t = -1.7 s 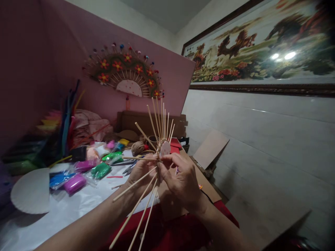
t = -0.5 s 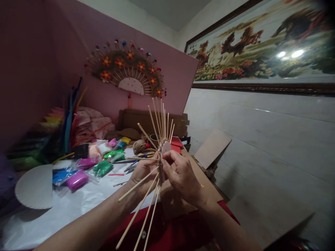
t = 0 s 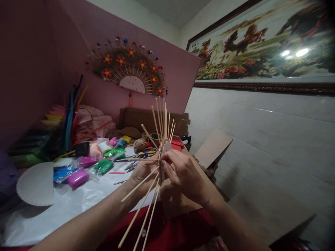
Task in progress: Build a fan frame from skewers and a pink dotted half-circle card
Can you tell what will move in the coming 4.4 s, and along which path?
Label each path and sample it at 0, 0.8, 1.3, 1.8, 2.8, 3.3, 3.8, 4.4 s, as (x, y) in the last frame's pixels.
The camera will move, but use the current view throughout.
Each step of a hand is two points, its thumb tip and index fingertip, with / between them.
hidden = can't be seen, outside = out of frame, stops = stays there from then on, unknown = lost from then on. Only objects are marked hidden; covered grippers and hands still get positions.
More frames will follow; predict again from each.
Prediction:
right hand: (164, 162)/(162, 165) (165, 161)/(163, 164) (165, 161)/(163, 161) (168, 164)/(163, 164) (168, 165)/(161, 162) (168, 171)/(161, 168) (171, 167)/(163, 157) (175, 170)/(173, 157)

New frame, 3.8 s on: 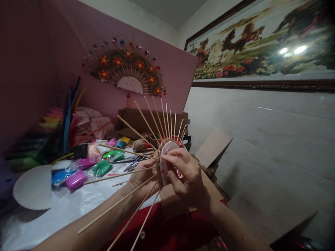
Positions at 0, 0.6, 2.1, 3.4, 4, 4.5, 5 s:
right hand: (169, 168)/(161, 158) (173, 171)/(170, 157) (166, 179)/(158, 162) (196, 194)/(202, 192) (166, 175)/(167, 153) (166, 175)/(164, 154) (166, 181)/(164, 162)

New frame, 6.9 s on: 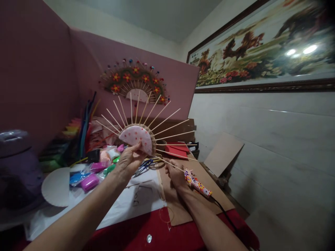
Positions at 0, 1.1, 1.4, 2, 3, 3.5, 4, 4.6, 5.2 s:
pink dotted half-circle fan frame with skewers: (137, 138) (137, 146) (137, 150) (140, 168) stops
left hand: (141, 143)/(140, 137) (142, 152)/(139, 150) (142, 157)/(138, 154) (158, 165)/(156, 169) (165, 167)/(160, 170) (161, 174)/(155, 177) (155, 170)/(153, 178) (158, 174)/(154, 179) (159, 174)/(153, 179)
right hand: (166, 160)/(167, 168) (161, 167)/(158, 168) (159, 173)/(159, 178) (161, 167)/(157, 168) (161, 166)/(162, 169) (158, 174)/(156, 177) (156, 172)/(156, 176) (155, 174)/(156, 177) (155, 176)/(155, 178)

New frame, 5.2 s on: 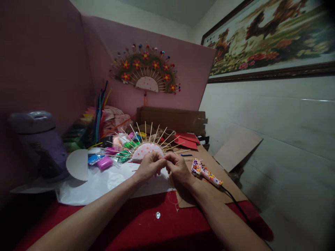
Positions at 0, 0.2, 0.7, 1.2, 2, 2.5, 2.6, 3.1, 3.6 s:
left hand: (168, 159)/(161, 163) (168, 158)/(161, 162) (168, 160)/(162, 165) (163, 152)/(163, 161) unknown
right hand: (163, 161)/(163, 163) (163, 160)/(163, 162) (163, 161)/(165, 164) (170, 152)/(167, 159) (213, 149)/(181, 147) unknown

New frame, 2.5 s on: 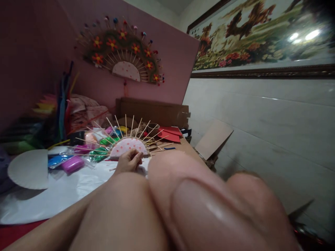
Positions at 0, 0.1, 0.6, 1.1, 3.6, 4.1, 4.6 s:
pink dotted half-circle fan frame with skewers: (128, 146) (128, 146) (128, 146) (128, 146) (143, 135) stops
left hand: (144, 153)/(140, 160) (144, 153)/(139, 159) (131, 144)/(127, 149) (123, 144)/(124, 152) (120, 137)/(120, 138) stops

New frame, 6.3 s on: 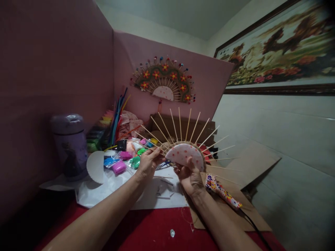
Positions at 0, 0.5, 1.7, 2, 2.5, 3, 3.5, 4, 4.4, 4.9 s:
left hand: (163, 148)/(161, 151) (168, 154)/(167, 155) (173, 159)/(174, 163) (172, 158)/(173, 161) (176, 162)/(172, 168) (174, 159)/(173, 168) (177, 163)/(177, 166) (175, 159)/(176, 165) (172, 157)/(174, 161) (165, 154)/(167, 157)
right hand: (189, 157)/(185, 155) (185, 156)/(181, 158) (184, 157)/(175, 161) (186, 155)/(178, 157) (187, 155)/(177, 159) (189, 154)/(179, 158) (190, 153)/(181, 155) (191, 153)/(182, 156) (184, 156)/(180, 166) (192, 154)/(186, 164)

